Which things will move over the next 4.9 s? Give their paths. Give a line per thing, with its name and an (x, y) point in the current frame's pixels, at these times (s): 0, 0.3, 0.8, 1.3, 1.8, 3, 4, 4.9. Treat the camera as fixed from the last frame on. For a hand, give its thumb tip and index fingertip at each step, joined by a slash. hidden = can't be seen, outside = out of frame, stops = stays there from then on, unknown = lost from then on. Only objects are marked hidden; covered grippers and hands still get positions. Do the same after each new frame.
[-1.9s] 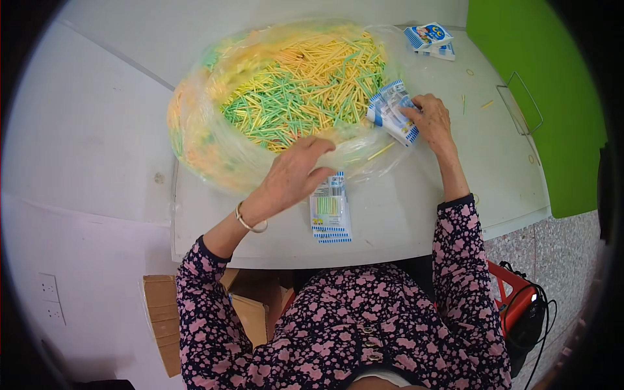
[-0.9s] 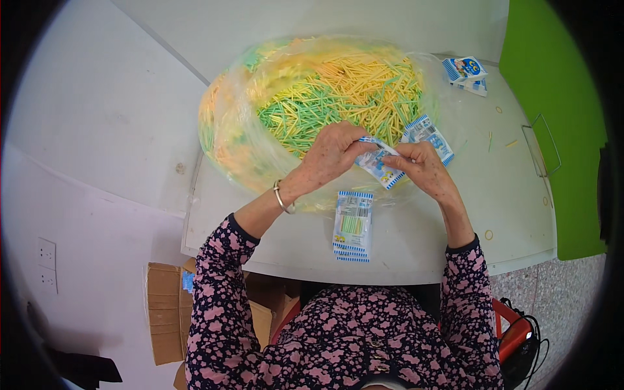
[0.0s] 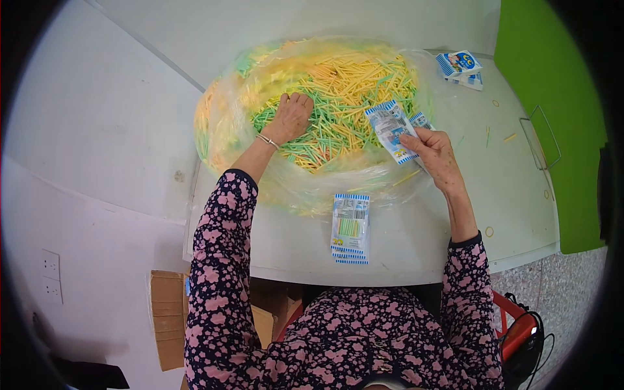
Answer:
blue and white candy packet: (393, 132) (387, 133) (387, 132) (372, 138) (371, 146) (371, 156) (366, 159) (364, 158)
bunch of green candy sticks: hidden hidden (300, 97) (314, 89) (336, 94) (338, 112) (328, 113) (334, 117)
left hand: (303, 123)/(307, 106) (303, 118)/(306, 101) (306, 103)/(304, 99) (312, 77)/(321, 79) (336, 79)/(347, 82) (342, 102)/(362, 107) (330, 100)/(345, 107) (336, 110)/(357, 116)
right hand: (402, 138)/(402, 150) (399, 139)/(405, 155) (397, 139)/(394, 147) (381, 145)/(377, 151) (382, 155)/(374, 154) (380, 161)/(374, 165) (379, 161)/(370, 164) (375, 165)/(364, 155)

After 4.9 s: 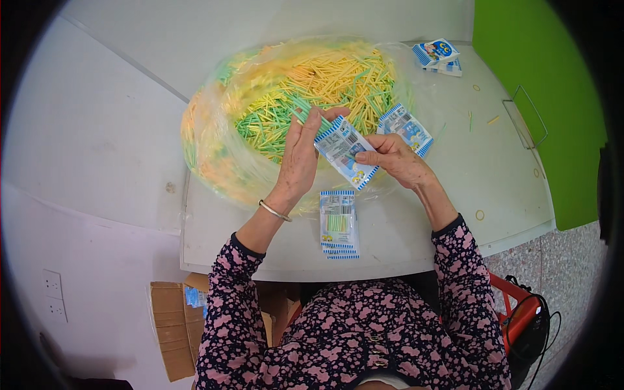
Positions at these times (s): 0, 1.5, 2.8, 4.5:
blue and white candy packet: (347, 153) (350, 143) (333, 217) (333, 217)
blue and white candy packet: (406, 131) (406, 131) (367, 143) (361, 141)
bunch of green candy sticks: (312, 115) (352, 153) (333, 222) (333, 222)
left hand: (314, 108)/(335, 112) (350, 137)/(344, 114) (358, 137)/(351, 139) (283, 135)/(279, 126)
right hand: (358, 159)/(346, 150) (355, 153)/(347, 141) (371, 147)/(376, 144) (374, 138)/(387, 146)

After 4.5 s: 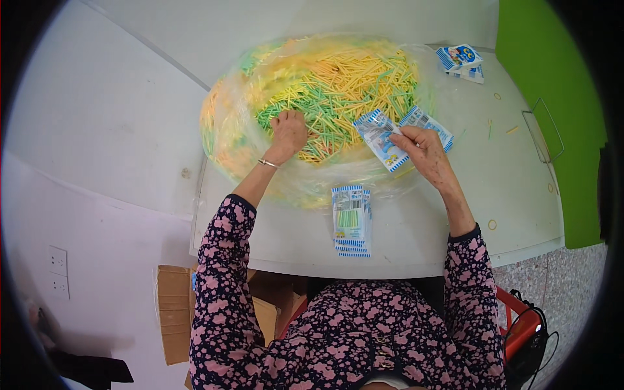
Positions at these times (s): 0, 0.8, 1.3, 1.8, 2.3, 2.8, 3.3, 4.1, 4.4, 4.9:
blue and white candy packet: (382, 140) (375, 116) (374, 127) (373, 132) (373, 136) (371, 140) (374, 152) (375, 144) (376, 144) (371, 130)
bunch of green and yellow candy sticks: hidden (324, 112) (323, 93) (326, 87) (318, 83) (331, 91) (340, 103) (341, 106) (347, 109) (370, 136)
left hand: (304, 129)/(301, 120) (317, 88)/(328, 93) (325, 85)/(335, 88) (333, 87)/(338, 90) (321, 74)/(326, 80) (327, 69)/(341, 78) (341, 80)/(364, 95) (351, 102)/(370, 108) (356, 108)/(370, 110) (353, 92)/(364, 94)
right hand: (395, 138)/(407, 148) (384, 120)/(380, 131) (383, 129)/(379, 138) (381, 135)/(377, 143) (381, 140)/(376, 146) (380, 144)/(377, 153) (383, 155)/(379, 162) (383, 145)/(377, 150) (383, 144)/(376, 147) (382, 135)/(374, 134)

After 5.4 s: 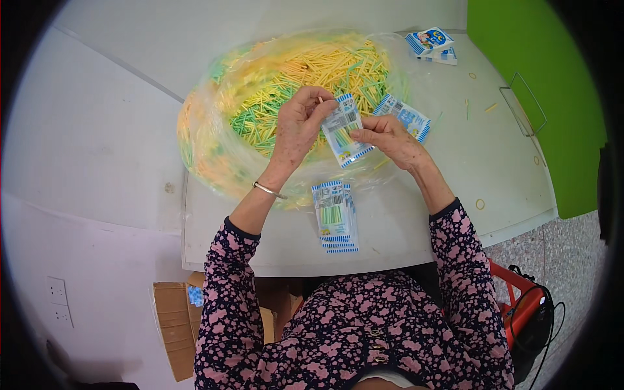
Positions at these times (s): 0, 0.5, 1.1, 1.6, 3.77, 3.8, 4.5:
blue and white candy packet: (346, 131) (345, 141) (334, 184) (330, 203) stops
blue and white candy packet: (404, 118) (404, 118) (398, 122) (381, 109) (361, 121) (363, 120) (375, 109)
bunch of green and yellow candy sticks: (346, 137) (346, 146) (334, 190) (332, 207) stops
left hand: (331, 104)/(330, 100) (329, 99)/(338, 101) (331, 168)/(329, 154) (339, 139)/(329, 118) (273, 131)/(273, 112) (278, 128)/(278, 108) (299, 135)/(298, 108)
right hand: (352, 135)/(344, 132) (351, 134)/(345, 133) (401, 121)/(409, 106) (390, 113)/(392, 102) (372, 124)/(372, 128) (374, 123)/(374, 127) (386, 111)/(383, 116)

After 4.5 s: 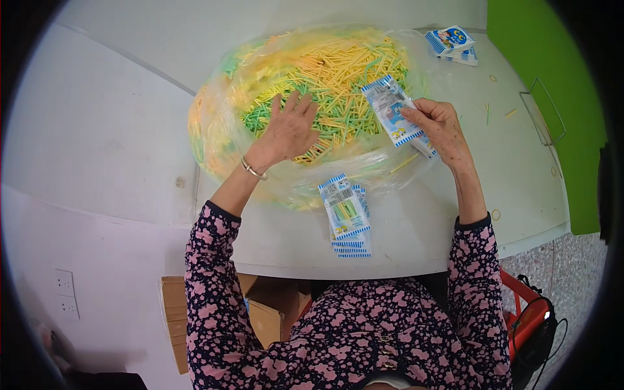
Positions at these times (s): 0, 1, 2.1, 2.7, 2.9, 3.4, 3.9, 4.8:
blue and white candy packet: (394, 110) (398, 103) (348, 81) (323, 82) (329, 74) (349, 111) (348, 130) (355, 146)
bunch of green and yellow candy sticks: hidden hidden (287, 90) (315, 110) (310, 104) (291, 83) (289, 86) (311, 105)
left hand: (313, 133)/(313, 105) (327, 122)/(335, 99) (287, 86)/(296, 82) (310, 94)/(315, 89) (302, 90)/(313, 92) (301, 85)/(307, 92) (284, 65)/(312, 76) (311, 87)/(341, 98)
right hand: (405, 112)/(402, 117) (410, 107)/(407, 113) (353, 88)/(349, 92) (330, 86)/(324, 83) (338, 77)/(334, 78) (361, 113)/(360, 120) (359, 131)/(359, 137) (365, 144)/(365, 150)

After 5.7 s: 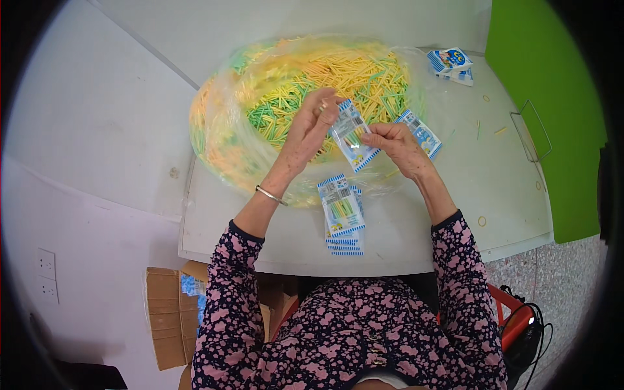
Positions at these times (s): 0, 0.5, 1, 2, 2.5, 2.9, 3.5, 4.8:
blue and white candy packet: (353, 135) (350, 169) (344, 203) (348, 224) (307, 232) (190, 301) hidden hidden
stack of blue and white candy packets: (345, 238) (345, 238) (345, 238) (345, 217) (301, 225) (188, 299) hidden hidden
blue and white candy packet: (418, 134) (418, 134) (418, 134) (418, 134) (418, 134) (418, 134) (418, 134) (363, 167)
bunch of green and yellow candy sticks: (352, 136) (351, 177) (346, 207) (351, 233) hidden hidden hidden hidden
left hand: (336, 109)/(341, 100) (350, 163)/(346, 133) (320, 218)/(312, 209) (347, 234)/(334, 195) (304, 242)/(285, 207) (192, 301)/(180, 295) (216, 284)/(190, 286) (357, 164)/(357, 161)
right hand: (362, 139)/(357, 141) (355, 180)/(351, 180) (361, 209)/(375, 210) (355, 236)/(360, 190) (366, 234)/(374, 185) (405, 192)/(414, 160) (438, 157)/(451, 125) (375, 175)/(380, 157)

